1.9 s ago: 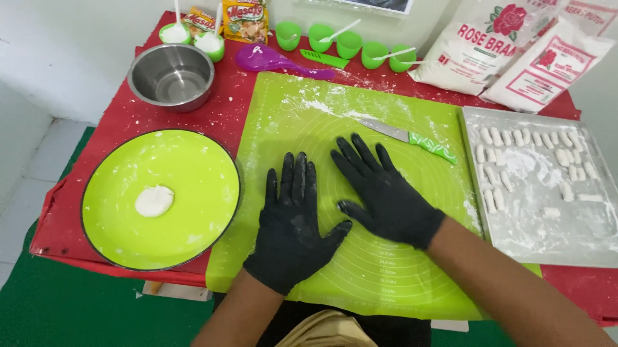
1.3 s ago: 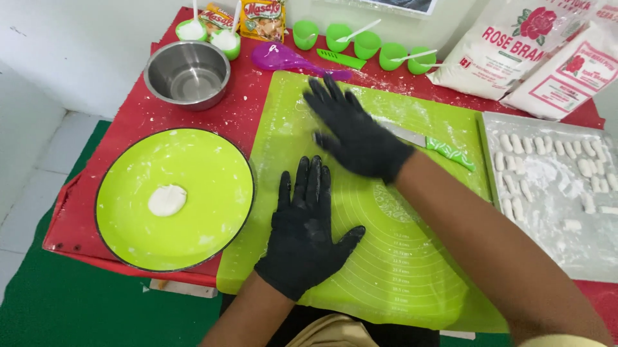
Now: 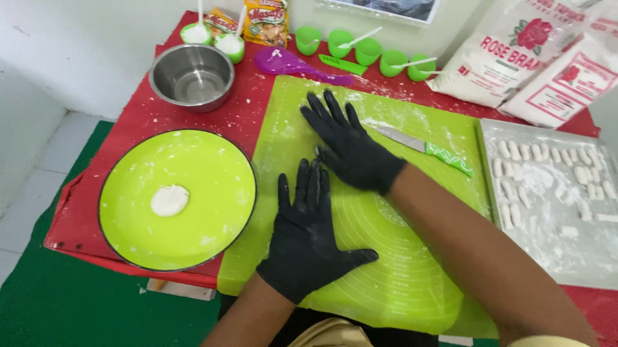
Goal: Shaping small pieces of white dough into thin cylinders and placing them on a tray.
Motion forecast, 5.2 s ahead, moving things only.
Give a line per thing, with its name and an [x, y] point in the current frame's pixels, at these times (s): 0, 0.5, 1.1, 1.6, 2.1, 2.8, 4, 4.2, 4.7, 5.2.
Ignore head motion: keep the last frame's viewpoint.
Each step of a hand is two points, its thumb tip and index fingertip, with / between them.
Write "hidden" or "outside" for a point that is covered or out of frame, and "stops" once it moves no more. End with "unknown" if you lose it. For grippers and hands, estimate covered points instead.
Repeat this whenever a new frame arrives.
thin white dough roll: hidden hidden [403, 217] [349, 180] [362, 193] [387, 219] [385, 203] [394, 212] [369, 187] [348, 166]
left hand: [377, 253]/[323, 170] [376, 254]/[325, 170] [376, 260]/[329, 174] [377, 259]/[320, 171] [378, 260]/[320, 172] [372, 262]/[325, 176] [367, 264]/[320, 182] stops
right hand: [312, 153]/[301, 110] [330, 181]/[319, 137] [404, 256]/[408, 191] [299, 139]/[291, 100] [332, 200]/[323, 152] [377, 252]/[379, 189] [380, 279]/[369, 214] [420, 296]/[402, 228] [335, 205]/[330, 153] [291, 116]/[278, 72]

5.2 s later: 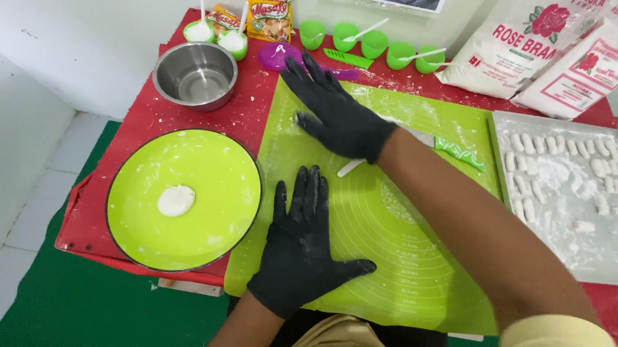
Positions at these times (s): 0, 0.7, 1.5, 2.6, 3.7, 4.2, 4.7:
knife with green patterned handle: [435, 143] [435, 143] [454, 170] [435, 228] [437, 235] [423, 241] [423, 238]
thin white dough roll: [354, 164] [394, 200] stops
right hand: [295, 114]/[281, 68] [452, 272]/[439, 200] [466, 190]/[463, 168] [450, 251]/[447, 220] [453, 257]/[452, 228] [437, 265]/[433, 236] [441, 260]/[431, 231]

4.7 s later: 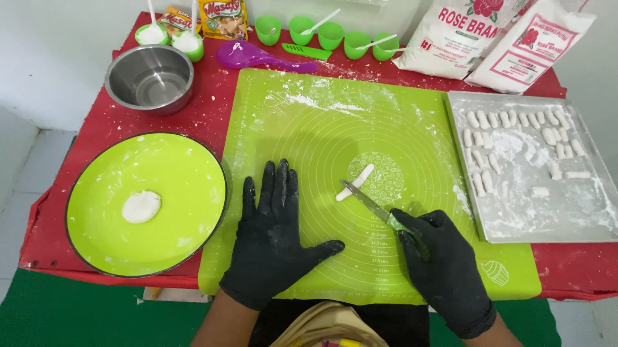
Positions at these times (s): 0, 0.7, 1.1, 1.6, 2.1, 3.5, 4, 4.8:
knife with green patterned handle: [389, 218] [395, 211] [397, 126] [379, 120] [379, 120] [392, 172] [398, 200] [398, 205]
right hand: [407, 237]/[396, 210] [416, 230]/[405, 201] [414, 127]/[402, 111] [370, 179]/[350, 158] [369, 179]/[354, 160] [401, 183]/[390, 163] [413, 219]/[398, 191] [414, 220]/[397, 194]

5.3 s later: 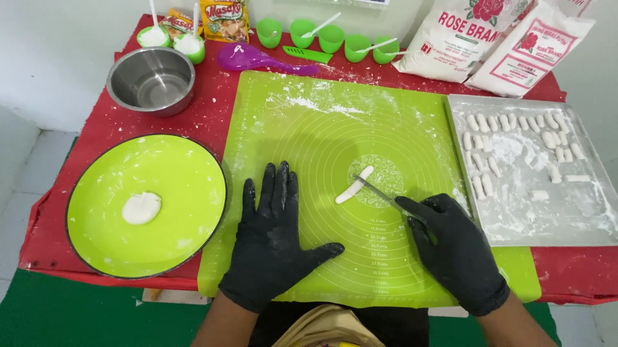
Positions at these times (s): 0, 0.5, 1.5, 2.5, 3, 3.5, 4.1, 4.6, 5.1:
knife with green patterned handle: [401, 209] [392, 220] [385, 224] [384, 229] [376, 228] [400, 144] [385, 130] stops
right hand: [416, 225]/[400, 197] [405, 236]/[395, 208] [399, 244]/[390, 216] [398, 247]/[386, 218] [392, 255]/[379, 223] [412, 148]/[403, 130] [367, 179]/[349, 167] [371, 181]/[352, 174] [372, 180]/[351, 173]

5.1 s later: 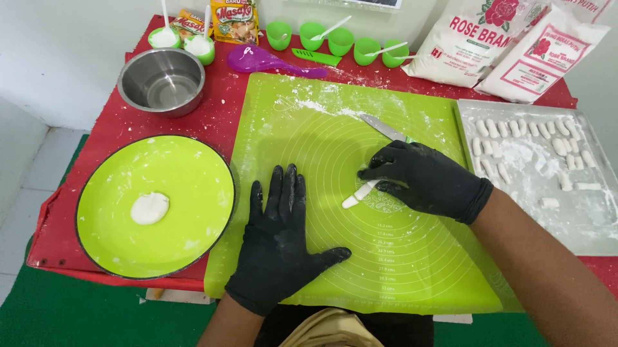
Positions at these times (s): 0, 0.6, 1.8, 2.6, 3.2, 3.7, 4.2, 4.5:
right hand: [380, 185]/[358, 177] [377, 185]/[364, 172] [372, 181]/[364, 174] [379, 182]/[364, 172] [371, 180]/[361, 169] [370, 179]/[360, 169] [369, 176]/[361, 171] [374, 179]/[361, 168]

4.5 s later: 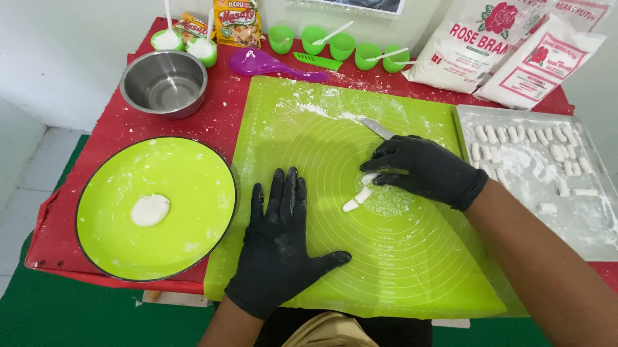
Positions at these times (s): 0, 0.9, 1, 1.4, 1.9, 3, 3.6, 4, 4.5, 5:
small white dough piece: [370, 177] [369, 180] [373, 179] [373, 181] [374, 180] [375, 183] [391, 164] [542, 177] [550, 222] [420, 187]
left hand: [350, 254]/[303, 179] [350, 255]/[303, 180] [350, 254]/[303, 179] [350, 255]/[303, 179] [350, 254]/[303, 178] [350, 254]/[304, 179] [350, 255]/[303, 180] [351, 255]/[310, 180] [349, 255]/[313, 182] [375, 211]/[384, 183]
right hand: [375, 183]/[361, 171] [371, 187]/[359, 178] [372, 185]/[362, 181] [374, 187]/[363, 181] [375, 187]/[363, 177] [377, 187]/[365, 178] [396, 169]/[384, 156] [513, 191]/[499, 168] [533, 234]/[511, 214] [428, 194]/[425, 173]

